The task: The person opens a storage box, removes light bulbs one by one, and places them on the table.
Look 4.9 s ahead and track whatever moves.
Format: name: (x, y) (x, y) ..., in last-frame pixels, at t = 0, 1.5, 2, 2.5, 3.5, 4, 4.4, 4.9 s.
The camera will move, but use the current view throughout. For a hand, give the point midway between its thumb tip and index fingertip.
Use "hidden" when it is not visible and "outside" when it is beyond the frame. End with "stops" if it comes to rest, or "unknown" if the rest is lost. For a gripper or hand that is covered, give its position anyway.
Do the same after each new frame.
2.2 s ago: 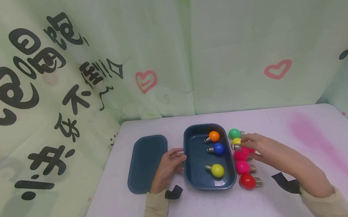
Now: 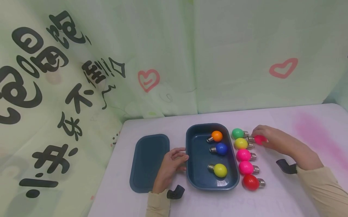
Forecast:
blue light bulb: (220, 149) (220, 149) (220, 149) (219, 150) (219, 150) (221, 148) (228, 147) (239, 144)
right hand: (258, 145) (234, 148) (225, 150) (222, 152) (222, 153) (225, 151) (232, 150) (242, 148)

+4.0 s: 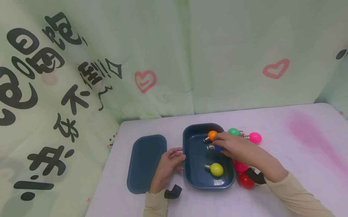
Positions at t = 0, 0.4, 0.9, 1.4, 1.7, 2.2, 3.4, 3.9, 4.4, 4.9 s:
blue light bulb: (217, 147) (224, 146) (235, 143) (247, 143) (253, 144) (258, 146) (259, 149) stops
right hand: (221, 150) (228, 149) (238, 147) (248, 147) (253, 148) (257, 150) (258, 153) (257, 150) (245, 153) (234, 156)

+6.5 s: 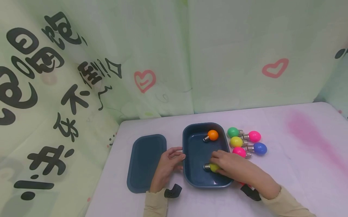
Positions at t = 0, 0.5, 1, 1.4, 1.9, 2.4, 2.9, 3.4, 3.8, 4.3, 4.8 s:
yellow light bulb: (214, 168) (213, 167) (217, 162) (225, 156) (240, 151) (253, 152) (260, 155) (263, 158) (263, 159) (263, 160) (264, 162)
right hand: (217, 168) (216, 168) (220, 164) (229, 160) (244, 156) (255, 157) (260, 161) (263, 162) (264, 164) (263, 163) (248, 153)

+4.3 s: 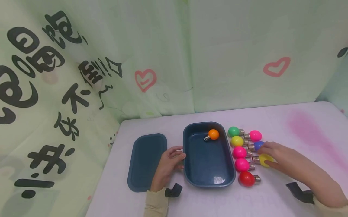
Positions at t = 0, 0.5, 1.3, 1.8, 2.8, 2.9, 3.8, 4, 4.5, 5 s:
right hand: (263, 162) (249, 153) (232, 143) (224, 140) (216, 139) (216, 139) (216, 140) (216, 140) (216, 139) (219, 141)

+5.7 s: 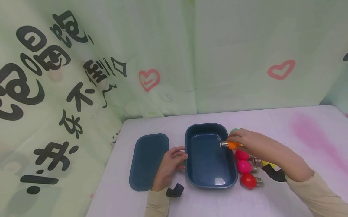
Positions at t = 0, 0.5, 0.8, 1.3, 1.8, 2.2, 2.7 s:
orange light bulb: (232, 145) (246, 151) (254, 155) (265, 164) (270, 171) (271, 174) (272, 176)
right hand: (236, 150) (250, 155) (257, 159) (267, 169) (273, 175) (274, 178) (273, 179)

